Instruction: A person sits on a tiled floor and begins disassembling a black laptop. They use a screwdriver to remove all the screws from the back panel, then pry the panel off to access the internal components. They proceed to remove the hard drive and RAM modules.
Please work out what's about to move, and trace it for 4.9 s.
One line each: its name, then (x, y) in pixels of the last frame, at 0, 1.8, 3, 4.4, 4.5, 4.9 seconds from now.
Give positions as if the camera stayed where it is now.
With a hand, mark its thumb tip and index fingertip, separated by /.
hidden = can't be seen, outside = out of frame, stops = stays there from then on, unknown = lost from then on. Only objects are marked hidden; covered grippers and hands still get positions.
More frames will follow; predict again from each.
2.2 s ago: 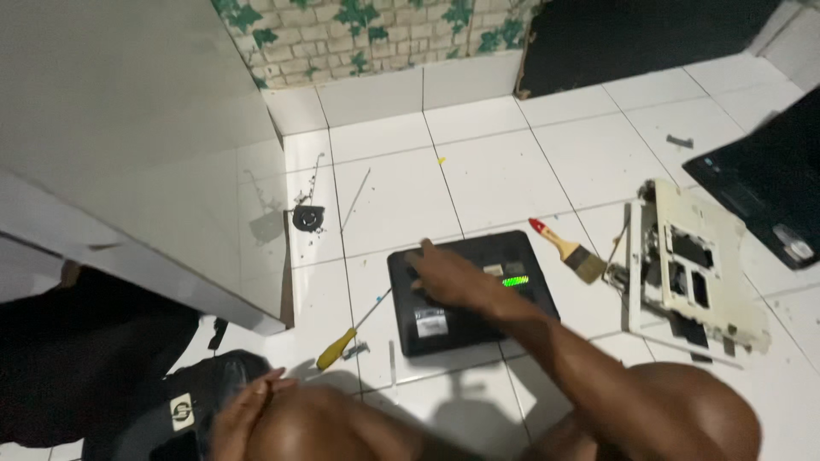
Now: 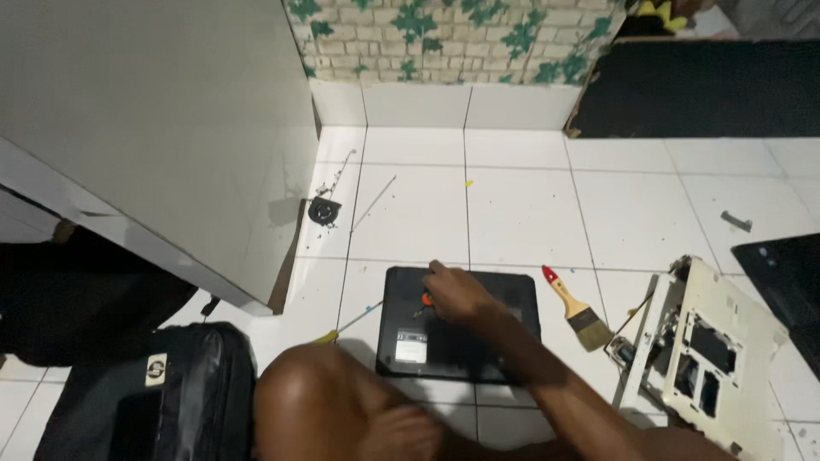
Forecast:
black laptop with stickers on its underside: (457, 324) (495, 289) (484, 292) (524, 311) stops
orange-handled screwdriver: (427, 301) hidden (536, 308) (510, 285) stops
right hand: (436, 294)/(435, 296) (444, 274)/(447, 266) (546, 310)/(544, 305) (513, 282)/(522, 275) stops

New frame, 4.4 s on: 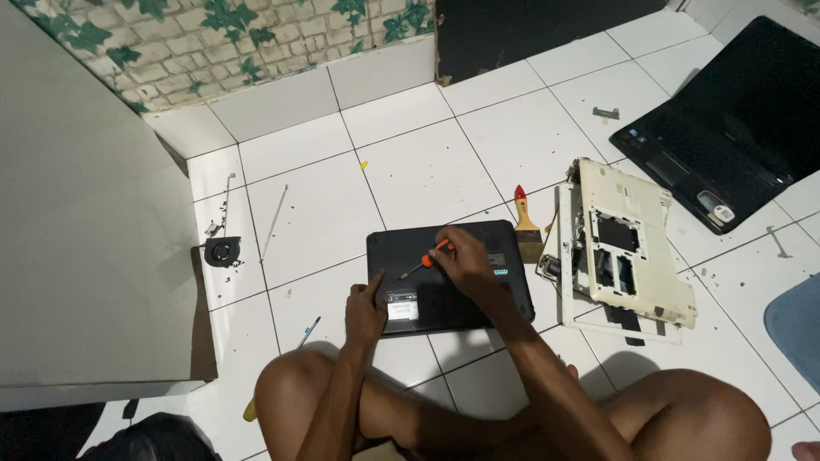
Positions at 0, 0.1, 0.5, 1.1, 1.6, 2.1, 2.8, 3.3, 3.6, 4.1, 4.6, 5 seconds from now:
orange-handled screwdriver: (428, 259) (428, 260) (428, 260) (419, 263) (408, 259) (421, 259) (417, 263) (403, 264) (398, 264) (391, 264) (393, 270) (407, 249)
left hand: (385, 299)/(381, 272) (385, 300)/(381, 272) (385, 300)/(381, 271) (383, 301)/(381, 273) (394, 279)/(406, 265) (388, 288)/(404, 267) (388, 290)/(403, 269) (386, 283)/(392, 265) (394, 269)/(391, 251) (409, 274)/(399, 270) (400, 278)/(399, 272) (413, 275)/(409, 272)
right hand: (429, 254)/(435, 245) (428, 255)/(435, 246) (430, 254)/(436, 245) (416, 260)/(419, 252) (406, 257)/(405, 240) (421, 252)/(427, 247) (415, 255)/(424, 248) (399, 265)/(400, 254) (390, 275)/(377, 253) (397, 263)/(399, 266) (390, 276)/(394, 279) (404, 259)/(412, 213)

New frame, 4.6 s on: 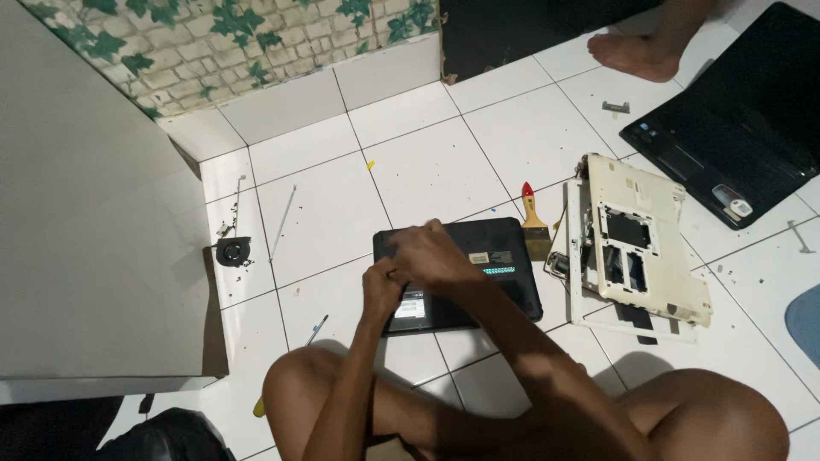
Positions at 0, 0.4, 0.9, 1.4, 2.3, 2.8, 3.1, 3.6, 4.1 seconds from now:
orange-handled screwdriver: (397, 265) (411, 244) (515, 285) (499, 271) (484, 271) (449, 284) (456, 282) (441, 286) (479, 263)
left hand: (405, 273)/(404, 268) (417, 270)/(414, 267) (402, 286)/(395, 257) (401, 280)/(392, 259) (404, 294)/(394, 268) (453, 288)/(450, 283) (460, 282)/(459, 282) (461, 288)/(454, 285) (445, 284)/(455, 278)
right hand: (392, 270)/(397, 273) (407, 254)/(414, 208) (516, 250)/(514, 238) (512, 247)/(523, 240) (478, 262)/(491, 250) (451, 287)/(444, 277) (454, 279)/(462, 270) (442, 293)/(441, 262) (494, 246)/(496, 244)

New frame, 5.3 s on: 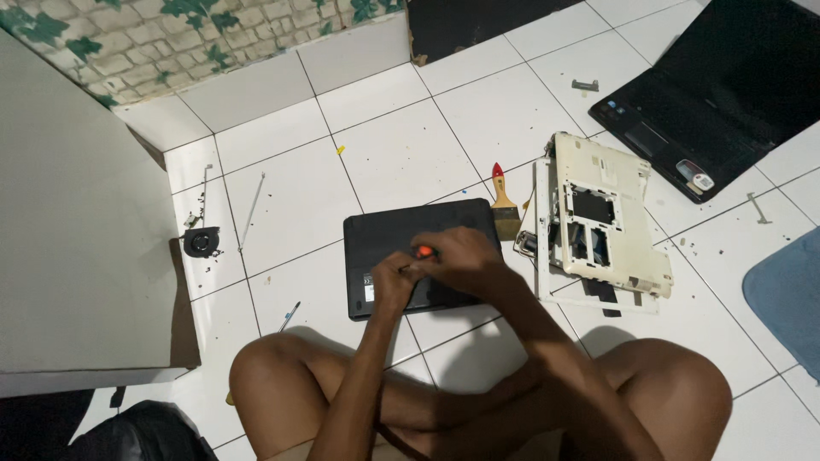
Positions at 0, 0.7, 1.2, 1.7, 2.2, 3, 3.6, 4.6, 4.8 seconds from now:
orange-handled screwdriver: (423, 255) (423, 254) (422, 260) (430, 253) (431, 263) (434, 261) (452, 247) (508, 306) (498, 322)
left hand: (427, 269)/(424, 266) (431, 269)/(424, 268) (430, 270)/(421, 273) (421, 268)/(423, 273) (411, 282)/(416, 274) (412, 290)/(419, 278) (419, 286)/(419, 278) (426, 288)/(437, 253) (427, 283)/(437, 257)
right hand: (414, 264)/(414, 248) (429, 257)/(428, 260) (421, 252)/(430, 253) (421, 257)/(419, 242) (429, 256)/(424, 245) (427, 255)/(424, 244) (452, 248)/(457, 236) (497, 278)/(487, 260) (481, 297)/(462, 269)

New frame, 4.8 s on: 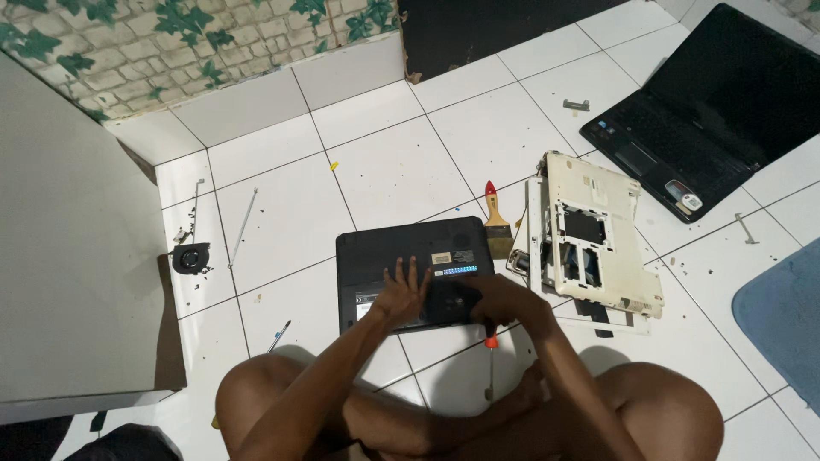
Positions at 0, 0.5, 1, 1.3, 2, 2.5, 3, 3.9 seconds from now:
orange-handled screwdriver: (492, 343) (490, 347) (485, 346) (484, 345) (482, 341) (462, 316) (451, 281) (486, 262)
L-shaped laptop back panel: (382, 271) (385, 264) (330, 249) (299, 265) (305, 287) stops
left hand: (421, 301)/(431, 275) (419, 293)/(434, 270) (299, 248)/(291, 233) (253, 258)/(254, 258) (286, 273)/(265, 263) (321, 285)/(312, 262) (337, 290)/(338, 290) (340, 306)/(337, 309)
right hand: (475, 318)/(456, 288) (479, 322)/(462, 296) (473, 323)/(471, 324) (474, 325)/(465, 311) (473, 321)/(469, 298) (460, 295)/(454, 289) (459, 291)/(453, 276) (484, 280)/(490, 274)

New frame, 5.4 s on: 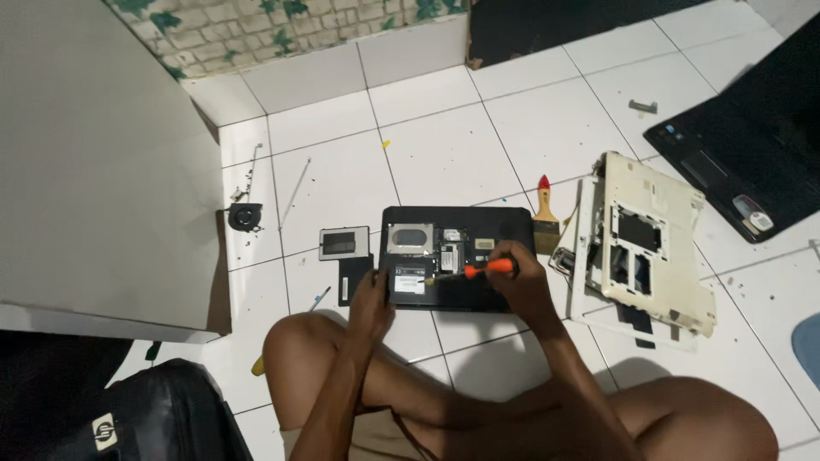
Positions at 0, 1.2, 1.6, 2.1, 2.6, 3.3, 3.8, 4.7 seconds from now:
orange-handled screwdriver: (474, 270) (391, 288) (373, 279) (354, 269) (361, 270) (372, 272) (373, 281) (390, 275)
left hand: (393, 306)/(385, 269) (374, 303)/(377, 297) (355, 295)/(359, 288) (347, 288)/(344, 277) (363, 300)/(365, 294) (376, 296)/(375, 294) (380, 300)/(377, 297) (364, 294)/(376, 279)
right hand: (484, 275)/(491, 264) (390, 292)/(391, 287) (338, 310)/(344, 299) (371, 295)/(349, 276) (355, 294)/(355, 280) (356, 290)/(368, 291) (366, 284)/(365, 274) (392, 276)/(392, 262)

